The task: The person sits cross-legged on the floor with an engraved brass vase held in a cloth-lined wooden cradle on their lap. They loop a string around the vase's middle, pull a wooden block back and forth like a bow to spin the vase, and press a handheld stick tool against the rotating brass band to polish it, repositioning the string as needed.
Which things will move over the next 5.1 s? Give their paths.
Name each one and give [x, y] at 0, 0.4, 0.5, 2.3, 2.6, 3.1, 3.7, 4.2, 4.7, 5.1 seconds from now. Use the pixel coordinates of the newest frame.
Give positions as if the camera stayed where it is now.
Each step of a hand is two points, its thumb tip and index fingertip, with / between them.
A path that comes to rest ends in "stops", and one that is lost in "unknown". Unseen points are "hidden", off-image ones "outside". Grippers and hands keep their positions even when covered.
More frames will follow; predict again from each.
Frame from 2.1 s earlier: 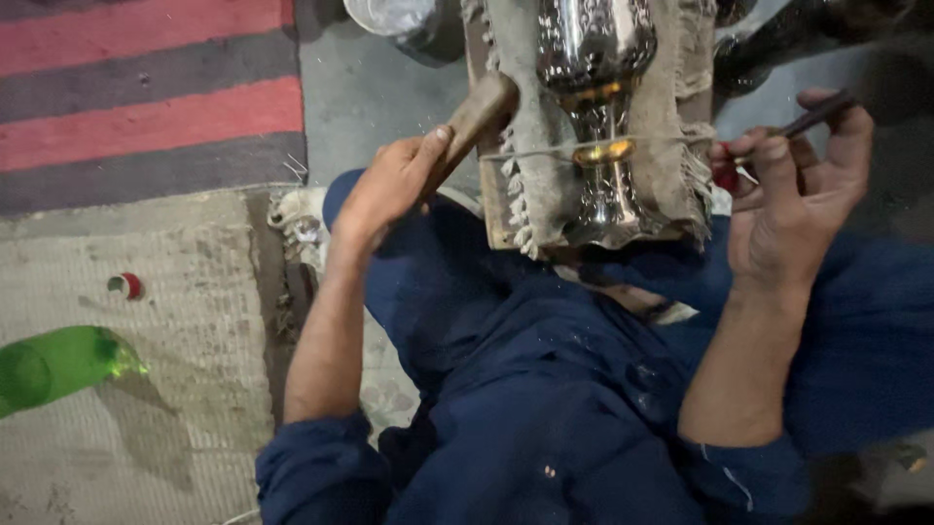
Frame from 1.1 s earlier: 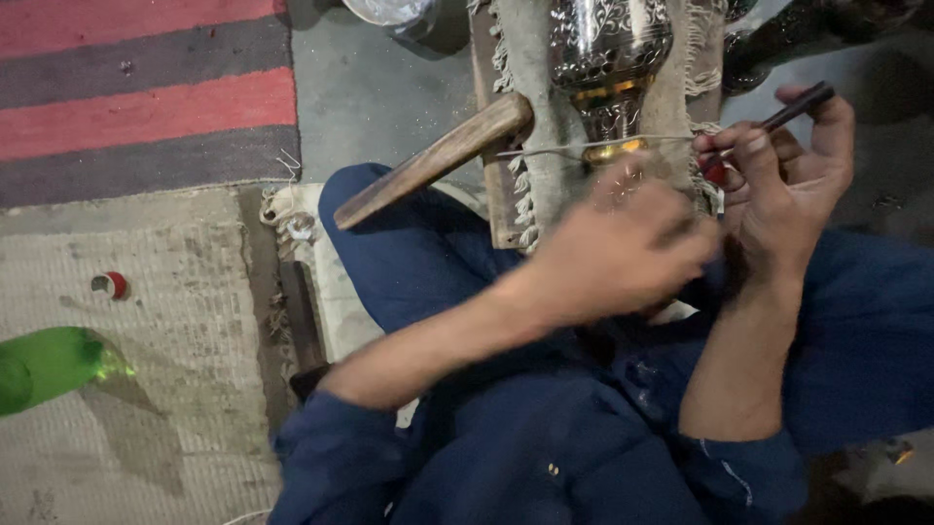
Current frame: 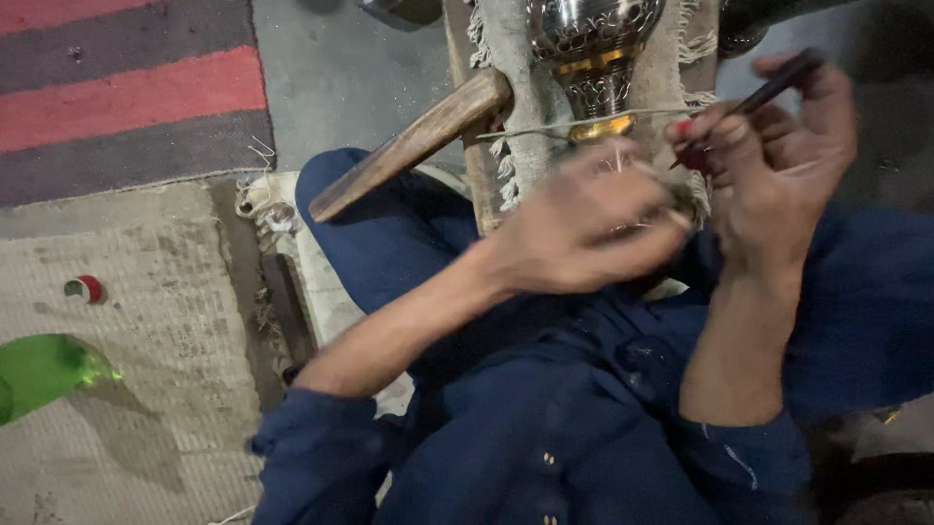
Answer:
wooden mallet block: [413, 143] [422, 140] [426, 125] hidden [464, 86] [484, 65] [399, 118] [365, 234] [421, 279] [509, 229]
dark metal chisel tool: [747, 105] [666, 127] [659, 130] [648, 137] [652, 135] [671, 126] [826, 88] [843, 196] [851, 226] [827, 138]
engraved brass vase: [595, 80] [607, 107] stops
left hand: [650, 240]/[673, 229] [419, 182]/[403, 134] [422, 182]/[406, 136] unknown
right hand: [723, 114]/[753, 79] [641, 139]/[667, 95] [634, 142]/[663, 98] [624, 151]/[659, 111] [631, 148]/[660, 108] [647, 133]/[685, 99] [797, 112]/[844, 78] [805, 217]/[854, 172] [816, 236]/[839, 225] [800, 145]/[869, 115]

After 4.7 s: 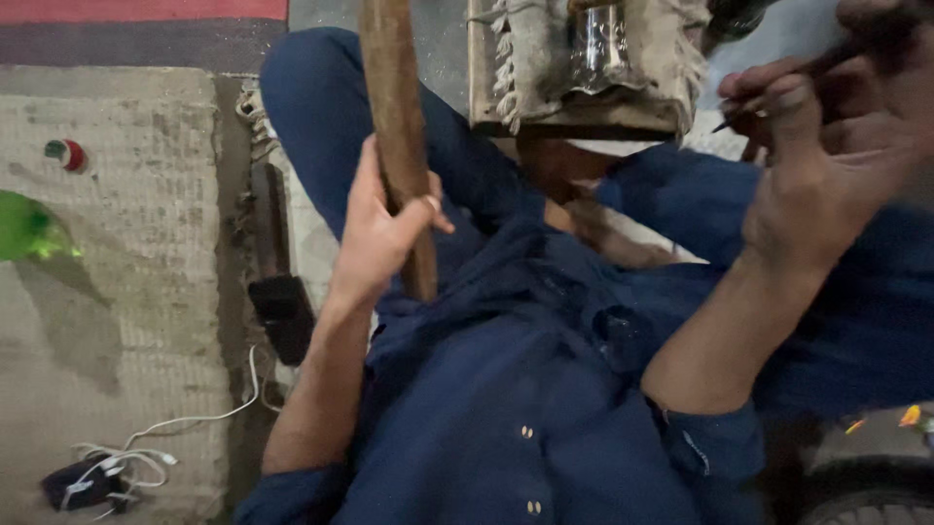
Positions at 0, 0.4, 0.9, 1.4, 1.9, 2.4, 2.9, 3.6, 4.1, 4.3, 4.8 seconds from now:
wooden mallet block: [398, 124] [492, 77] [640, 25] [369, 38] [435, 17] outside outside outside outside outside outside
dark metal chisel tool: [810, 73] outside outside outside outside outside outside outside outside outside outside
left hand: [432, 195]/[413, 130] [530, 141]/[493, 81] [575, 108]/[558, 32] [477, 62]/[424, 33] [439, 90]/[410, 8] [426, 63]/outside [411, 46]/outside [426, 34]/outside [422, 15]/outside [418, 12]/outside [420, 11]/outside
right hand: [778, 87]/[800, 77] [770, 3]/outside outside outside outside outside outside outside outside stops

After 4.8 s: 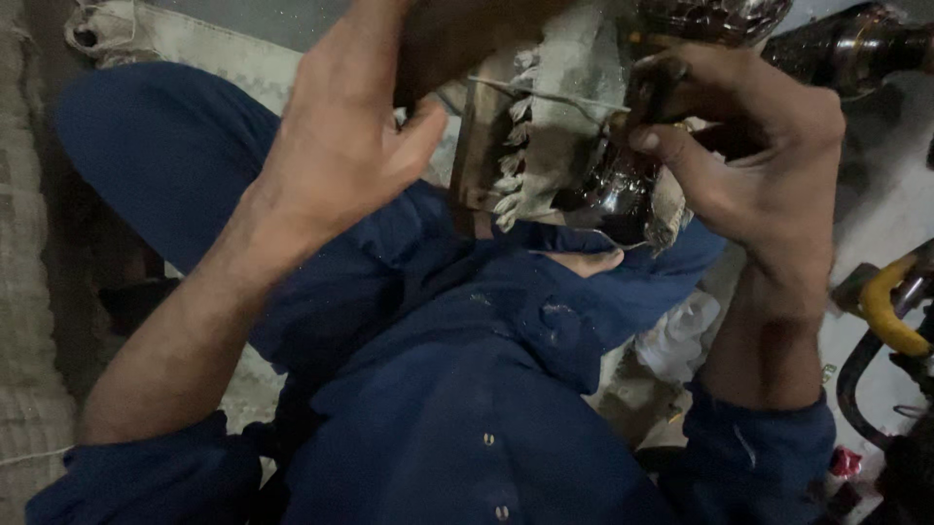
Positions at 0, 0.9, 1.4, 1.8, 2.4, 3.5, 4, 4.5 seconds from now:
wooden mallet block: [452, 36] [507, 62] [415, 83] [462, 97] [463, 101] [504, 33] [526, 52] outside
dark metal chisel tool: [649, 105] [639, 111] [637, 114] [605, 119] [664, 106] stops
left hand: [420, 90]/outside [417, 100]/[448, 0] [412, 132]/[389, 13] [396, 153]/[402, 58] [430, 174]/[435, 69] [433, 106]/outside [423, 84]/outside [446, 90]/outside
right hand: [645, 132]/[667, 68] [639, 133]/[659, 70] [626, 145]/[637, 89] [629, 150]/[629, 91] [657, 131]/[684, 73] [663, 126]/[676, 52] [648, 128]/[667, 63] [656, 134]/[674, 65]

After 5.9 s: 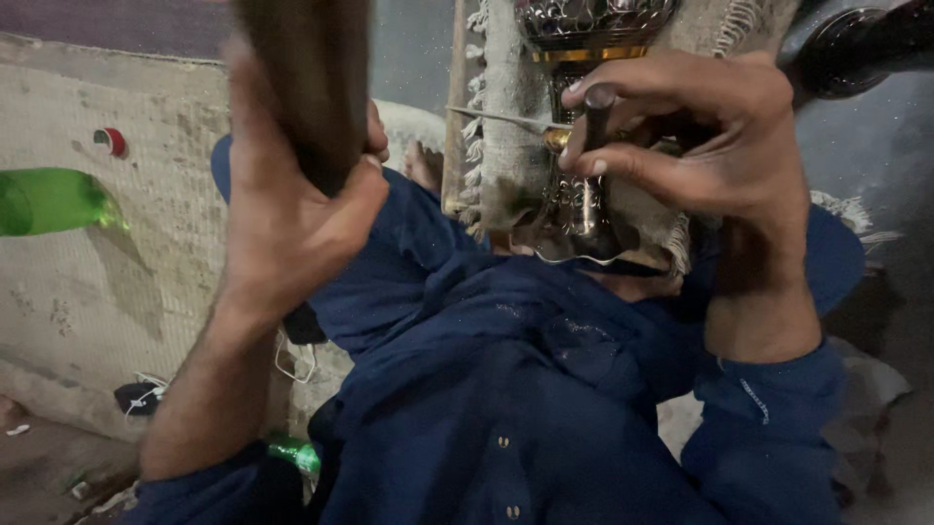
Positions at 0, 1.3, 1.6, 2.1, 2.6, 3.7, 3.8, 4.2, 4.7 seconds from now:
wooden mallet block: [314, 80] [447, 68] [439, 72] [339, 44] [377, 101] [347, 197] [366, 192] [425, 144] [393, 108]
dark metal chisel tool: [595, 128] [599, 130] [598, 138] [598, 136] [698, 76] [591, 102] [565, 108] [553, 124] [564, 129]
engraved brass vase: [587, 80] [587, 80] [587, 80] [587, 80] [587, 80] [541, 84] [543, 104] stops
left hand: [376, 153]/[296, 39] [345, 125]/[371, 15] [343, 110]/outside [352, 137]/[331, 2] [340, 179]/[355, 86] [515, 236]/[514, 221] [434, 208]/[420, 158] [401, 223]/[395, 160] [394, 174]/[367, 87]
right hand: [585, 164]/[585, 93] [588, 159]/[586, 93] [593, 161]/[588, 97] [591, 162]/[585, 101] [657, 135]/[670, 75] [583, 128]/[590, 66] [561, 132]/[554, 69] [555, 144]/[541, 85] [560, 163]/[566, 98]

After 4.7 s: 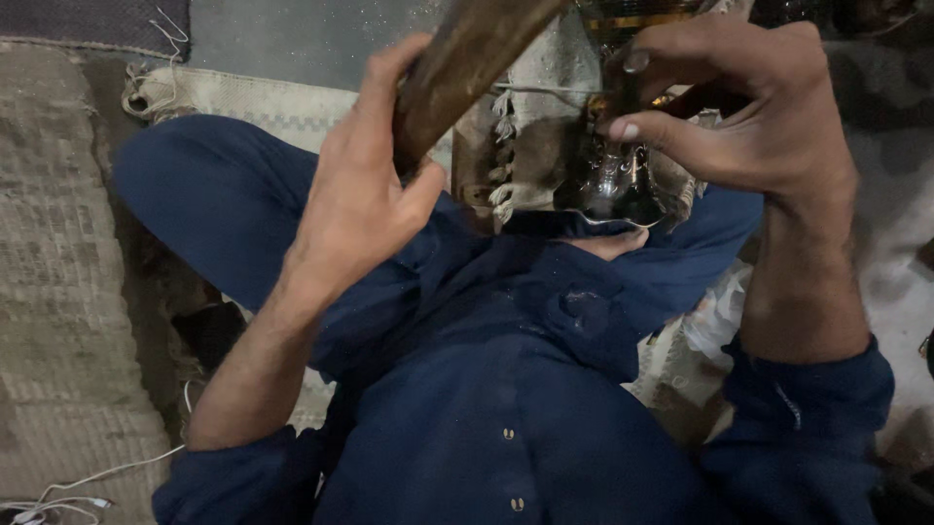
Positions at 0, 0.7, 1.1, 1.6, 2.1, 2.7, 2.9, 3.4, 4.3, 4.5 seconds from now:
wooden mallet block: [452, 80] [409, 71] [476, 61] [431, 33] [487, 41] [441, 49] [401, 86] [373, 101] [422, 70] [436, 72]
dark metal chisel tool: [632, 93] [630, 84] [625, 88] [630, 85] [626, 86] [632, 77] [787, 23] [795, 26] [650, 75] [647, 72]
engraved brass vase: [625, 73] [625, 73] [625, 73] [625, 73] [625, 73] [625, 73] [625, 73] [634, 29] [645, 58] [645, 58]
left hand: [428, 159]/[421, 55] [420, 127]/[386, 27] [413, 119]/[422, 17] [415, 102]/outside [410, 95]/outside [373, 117]/[401, 10] [379, 139]/[385, 33] [684, 207]/[687, 189] [402, 170]/[382, 110] [427, 176]/[412, 97]
right hand: [623, 128]/[637, 63] [627, 119]/[652, 50] [632, 114]/[649, 54] [625, 110]/[637, 50] [621, 115]/[629, 40] [641, 99]/[654, 37] [750, 44]/[774, 3] [775, 40]/[809, 5] [640, 96]/[644, 42] [640, 97]/[650, 36]

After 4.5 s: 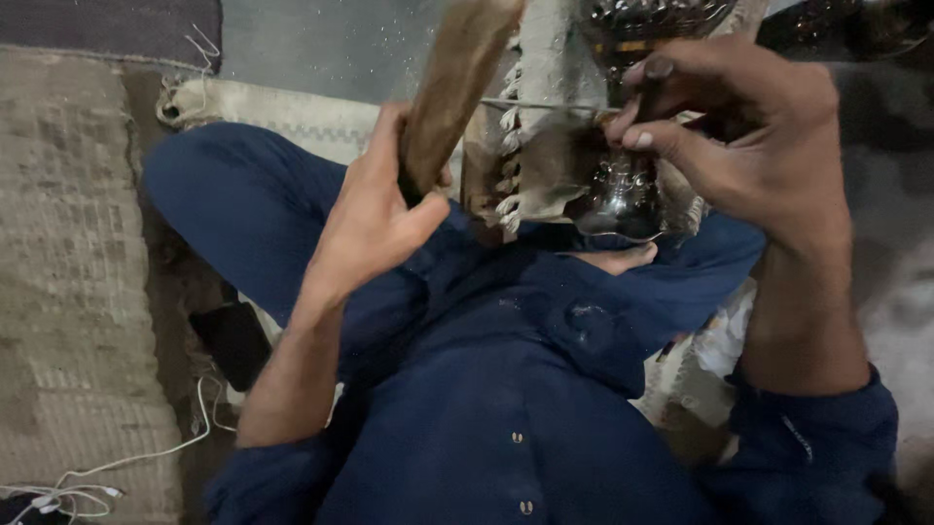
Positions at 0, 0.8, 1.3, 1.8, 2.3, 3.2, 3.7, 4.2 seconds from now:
wooden mallet block: [450, 95] [467, 93] [494, 89] [519, 84] [459, 49] [501, 62] [486, 55] [482, 43]
dark metal chisel tool: [648, 102] [648, 104] [631, 114] [629, 118] [641, 107] [638, 109] [664, 99] [651, 102]
left hand: [437, 191]/[427, 117] [434, 170]/[430, 62] [418, 143]/[444, 47] [427, 137]/[456, 39] [416, 111]/outside [403, 90]/outside [412, 130]/[452, 18] [444, 135]/[454, 10]

